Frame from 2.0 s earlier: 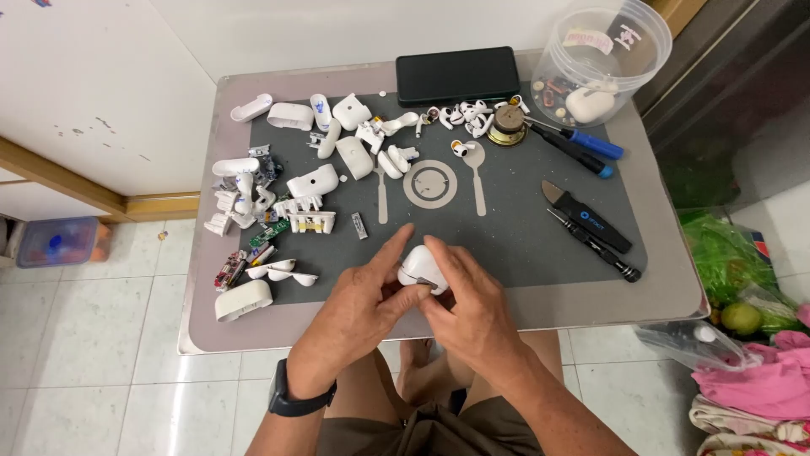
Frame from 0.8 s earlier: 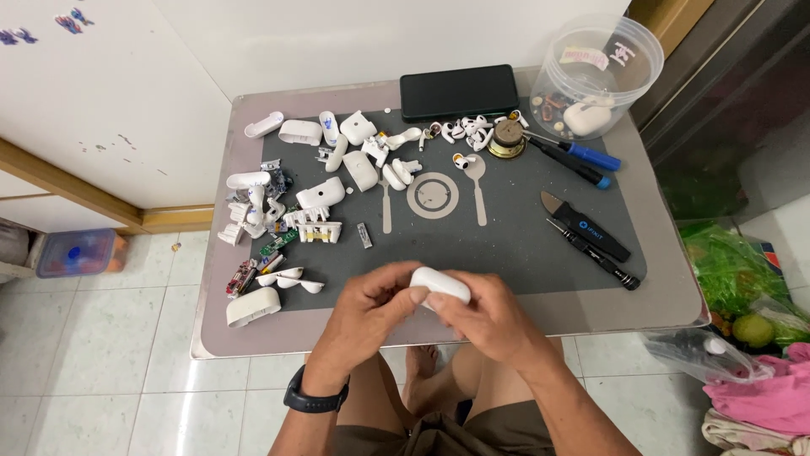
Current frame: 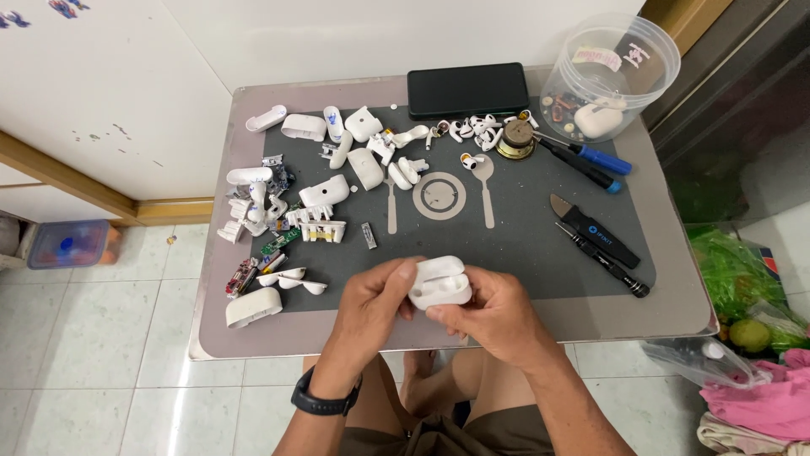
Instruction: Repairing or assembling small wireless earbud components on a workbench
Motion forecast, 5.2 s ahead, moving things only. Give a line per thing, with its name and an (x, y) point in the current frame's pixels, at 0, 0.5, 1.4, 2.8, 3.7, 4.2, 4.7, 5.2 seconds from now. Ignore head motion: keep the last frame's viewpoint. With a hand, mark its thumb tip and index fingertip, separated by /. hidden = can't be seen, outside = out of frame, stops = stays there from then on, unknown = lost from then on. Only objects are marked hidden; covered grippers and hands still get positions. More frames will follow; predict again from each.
white earbud charging case: (439, 284) (441, 286) (433, 290) (436, 276) (428, 293) (421, 296) (436, 277) (435, 279)
left hand: (411, 264)/(433, 277) (423, 285)/(433, 275) (407, 269)/(427, 271) (418, 286)/(422, 269) (425, 292)/(429, 280) (412, 292)/(415, 272) (399, 274)/(410, 253) (423, 295)/(409, 248)
right hand: (434, 313)/(437, 293) (430, 309)/(435, 295) (423, 320)/(432, 304) (446, 292)/(444, 268) (427, 307)/(425, 277) (429, 313)/(430, 281) (442, 309)/(450, 270) (450, 296)/(455, 247)

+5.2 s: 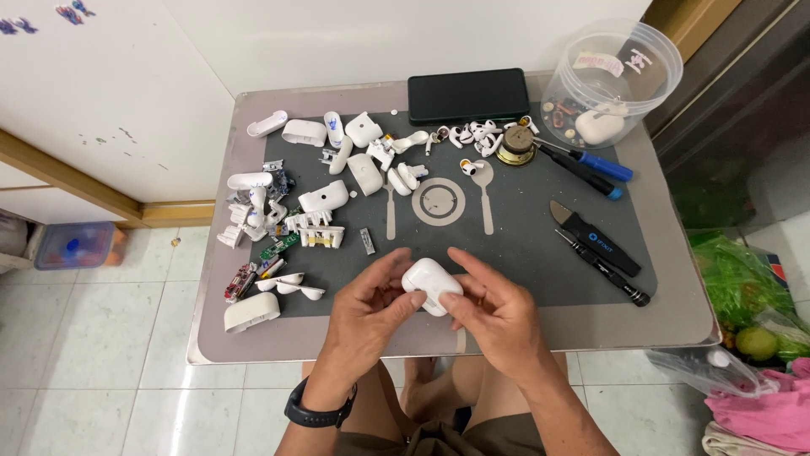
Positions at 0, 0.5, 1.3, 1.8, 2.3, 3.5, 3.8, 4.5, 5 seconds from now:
white earbud charging case: (432, 284) (434, 299) (437, 297) (434, 299) (435, 294) (571, 102) stops
left hand: (419, 299)/(406, 253) (427, 311)/(426, 274) (433, 312)/(440, 294) (421, 310)/(423, 287) (402, 303)/(410, 278) (413, 298)/(424, 292) (426, 317)/(436, 318) (328, 235)/(338, 233) (324, 202)/(313, 213)
right hand: (446, 301)/(452, 251) (444, 307)/(432, 277) (448, 314)/(439, 290) (444, 312)/(440, 287) (447, 302)/(443, 282) (626, 101)/(606, 110) (526, 259)/(522, 290) (492, 273)/(499, 289) (498, 274)/(505, 286)

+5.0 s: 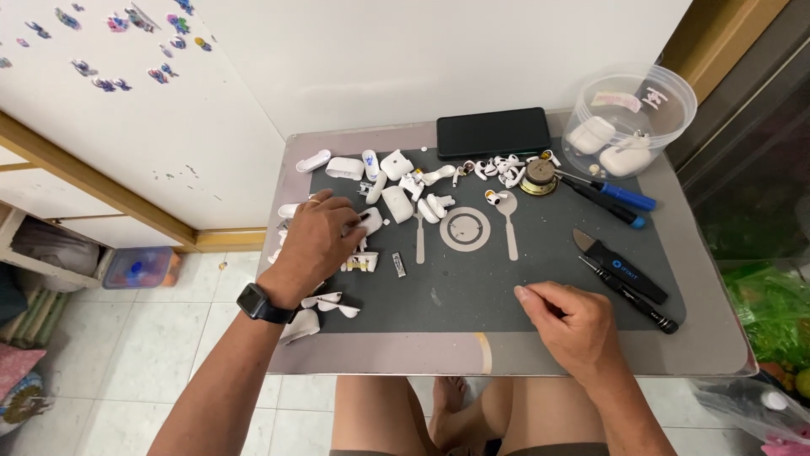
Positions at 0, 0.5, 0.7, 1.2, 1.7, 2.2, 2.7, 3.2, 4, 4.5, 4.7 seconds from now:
hollow white case shell: (364, 223) (401, 256) (468, 302) (478, 318) (475, 319) (486, 324) (493, 314) (509, 292) (499, 292) (511, 285) (508, 286)
left hand: (361, 227)/(350, 236) (390, 272)/(388, 248) (456, 313)/(456, 285) (467, 325)/(469, 303) (453, 323)/(462, 314) (465, 334)/(468, 312) (464, 328)/(465, 305) (470, 326)/(471, 317) (473, 334)/(473, 311) (478, 329)/(480, 329) (479, 328)/(481, 323)
right hand: (521, 294)/(528, 305) (514, 299)/(515, 283) (487, 329)/(496, 272) (492, 328)/(489, 302) (493, 329)/(484, 315) (496, 344)/(492, 312) (511, 331)/(508, 301) (513, 299)/(512, 288) (502, 302)/(496, 287) (512, 297)/(516, 272) (510, 300)/(511, 275)

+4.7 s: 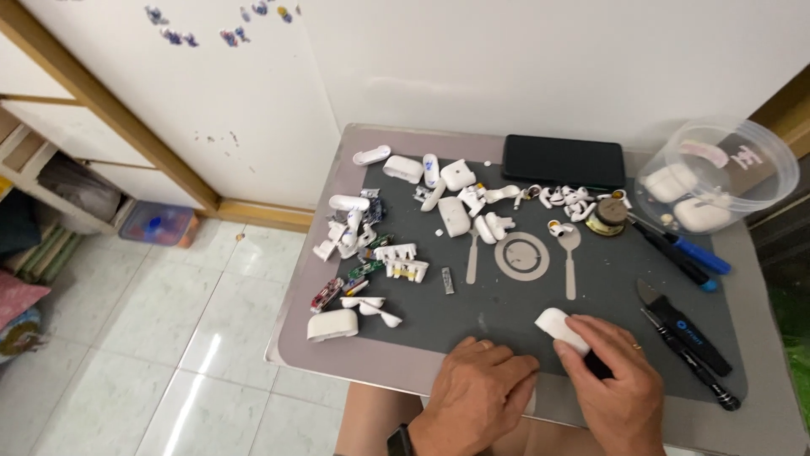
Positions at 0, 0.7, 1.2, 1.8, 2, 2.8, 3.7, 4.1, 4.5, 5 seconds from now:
white case lid with blue mark: (430, 170) (430, 170) (428, 173) (446, 160) (444, 161) (444, 152) (434, 166) stops
white oval case lid: (433, 195) (433, 195) (433, 195) (433, 195) (433, 195) (433, 195) (428, 199) (428, 200) (425, 206) (444, 215)
left hand: (532, 372)/(534, 366) (527, 372)/(533, 359) (419, 153)/(427, 148) (424, 148)/(433, 147) (422, 141)/(426, 141) (447, 145)/(438, 156) (421, 208)/(413, 217) (417, 212)/(411, 216) (410, 219)/(419, 191) (435, 233)/(437, 222)
right hand: (562, 345)/(568, 319) (558, 340)/(565, 317) (560, 344)/(565, 319) (561, 341)/(567, 320) (559, 344)/(565, 319) (561, 341)/(569, 319) (565, 341)/(568, 321) (565, 343)/(569, 321) (563, 341)/(569, 323) (579, 338)/(586, 319)

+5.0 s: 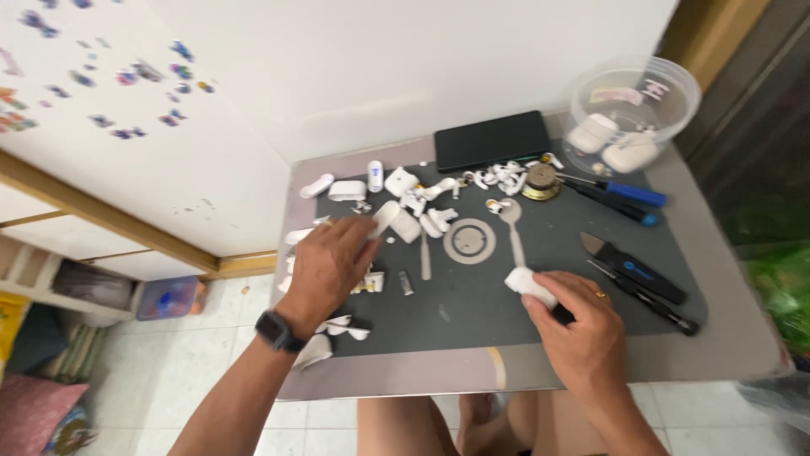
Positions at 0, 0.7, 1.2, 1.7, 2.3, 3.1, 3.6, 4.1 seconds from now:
hollow white case shell: (530, 286) (561, 263) (551, 272) stops
white oval case lid: (382, 219) (562, 320) (565, 312) stops
off-white case shell: (405, 225) (405, 225) (405, 225) (388, 229) (371, 229) (361, 226) stops
white plastic inner frame: (355, 268) (355, 268) (355, 268) (355, 268) (355, 268) (355, 268) (355, 268) (368, 257)
left hand: (374, 238)/(372, 228) (539, 341)/(538, 336) (435, 286)/(443, 270) (370, 242)/(395, 225) (363, 230)/(378, 219) (360, 306)/(324, 276) (332, 322)/(327, 290) (333, 275)/(355, 263)
right hand: (532, 298)/(534, 279) (552, 292)/(558, 265) (557, 292)/(564, 268) (662, 299)/(650, 259) (650, 292)/(635, 258) (636, 281)/(635, 259) (632, 280)/(627, 259) (631, 278)/(624, 256)

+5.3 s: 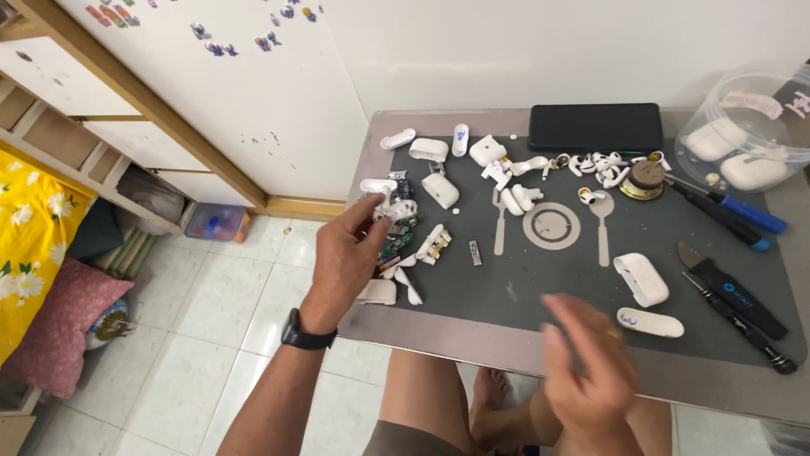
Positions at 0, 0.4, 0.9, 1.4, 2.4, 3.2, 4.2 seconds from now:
white case insert with yellow battery: (433, 243) (423, 252) (437, 260) (470, 307) (508, 319) (575, 292) (581, 304)
left hand: (387, 220)/(382, 195) (395, 250)/(394, 234) (393, 262)/(391, 244) (481, 335)/(472, 274) (511, 340)/(509, 290) (584, 309)/(575, 268) (576, 328)/(574, 314)
right hand: (554, 323)/(554, 304) (441, 252)/(421, 246) (434, 271)/(427, 240) (478, 283)/(472, 268) (513, 336)/(525, 283) (674, 308)/(710, 287) (705, 299)/(710, 277)

